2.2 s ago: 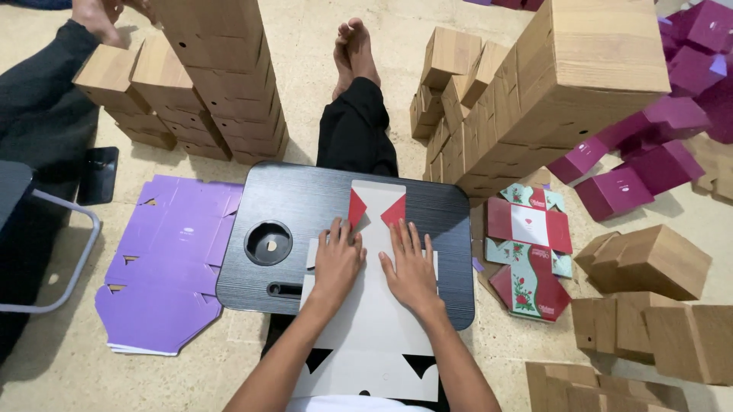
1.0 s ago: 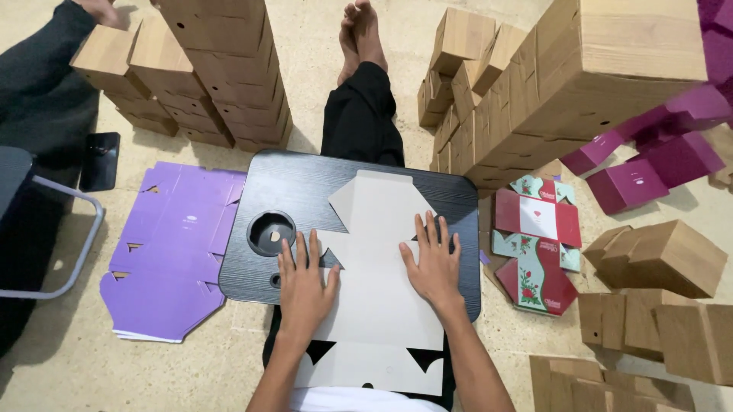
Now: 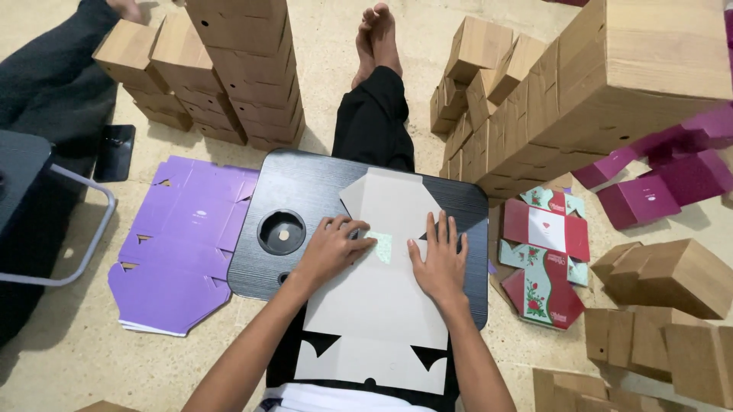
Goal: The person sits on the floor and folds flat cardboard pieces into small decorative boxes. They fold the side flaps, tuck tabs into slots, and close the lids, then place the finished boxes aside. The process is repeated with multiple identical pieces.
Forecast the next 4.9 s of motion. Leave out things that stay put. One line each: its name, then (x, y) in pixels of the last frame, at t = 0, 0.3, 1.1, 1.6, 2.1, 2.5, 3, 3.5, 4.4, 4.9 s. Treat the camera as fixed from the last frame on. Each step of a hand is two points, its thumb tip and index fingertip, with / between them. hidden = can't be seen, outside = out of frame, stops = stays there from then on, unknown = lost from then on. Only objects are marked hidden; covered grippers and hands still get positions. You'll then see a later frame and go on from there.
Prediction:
die-cut cardboard box blank, white inside with red and mint floral print: (381, 270) (383, 271) (386, 268) (386, 266) (386, 270) (384, 268) (382, 267) (383, 269) (392, 254) (394, 253)
left hand: (364, 252)/(371, 243) (368, 256)/(367, 230) (408, 300)/(405, 265) (410, 287)/(403, 250) (405, 281)/(389, 247) (399, 279)/(399, 248) (400, 277)/(390, 239) (399, 274)/(390, 241) (397, 250)/(390, 220) (408, 264)/(400, 229)
right hand: (409, 241)/(428, 216) (410, 240)/(432, 215) (439, 238)/(444, 217) (455, 269)/(459, 249) (408, 273)/(404, 247) (401, 267)/(409, 245) (399, 260)/(433, 231) (429, 266)/(446, 241) (446, 296)/(428, 271) (389, 314)/(403, 277)

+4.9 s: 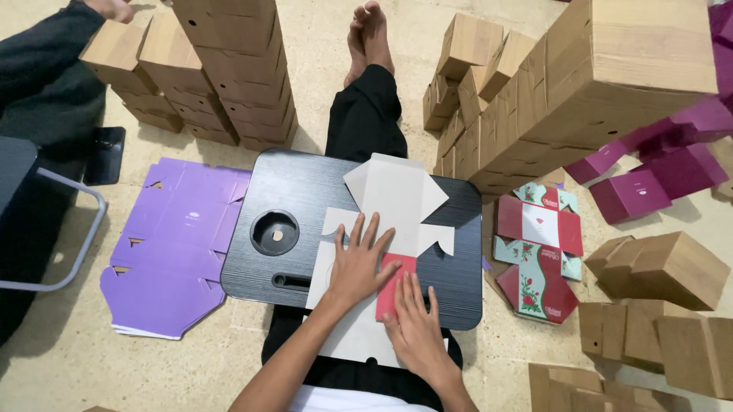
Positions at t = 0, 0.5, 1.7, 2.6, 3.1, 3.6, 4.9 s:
left hand: (401, 263)/(393, 228) (400, 263)/(393, 228) (368, 281)/(370, 255) (391, 329)/(370, 279) (369, 324)/(360, 283) (372, 329)/(385, 304) (341, 275)/(326, 233)
right hand: (382, 312)/(396, 276) (381, 292)/(401, 258) (381, 311)/(401, 269) (409, 318)/(413, 291) (410, 335)/(417, 299) (413, 336)/(395, 316) (434, 301)/(442, 271)

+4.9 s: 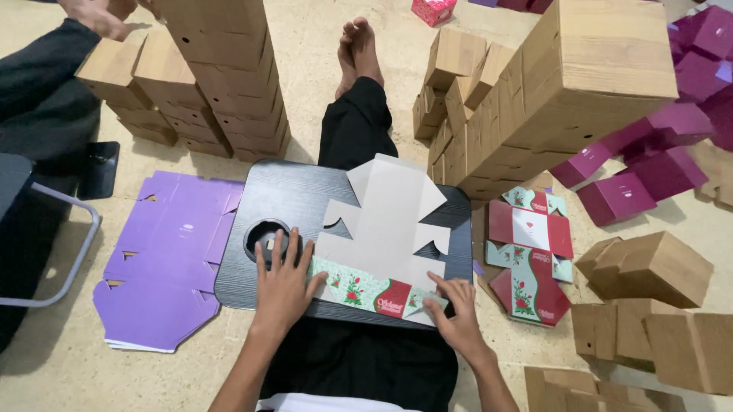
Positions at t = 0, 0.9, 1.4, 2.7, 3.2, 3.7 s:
die-cut cardboard box blank, white inside with red and mint floral print: (384, 246) (342, 255) (363, 241) (382, 248) stops
left hand: (332, 281)/(317, 240) (239, 281)/(271, 264) (270, 232)/(298, 216) (315, 284)/(313, 280) stops
right hand: (424, 304)/(432, 274) (394, 314)/(385, 290) (394, 321)/(394, 295) unknown

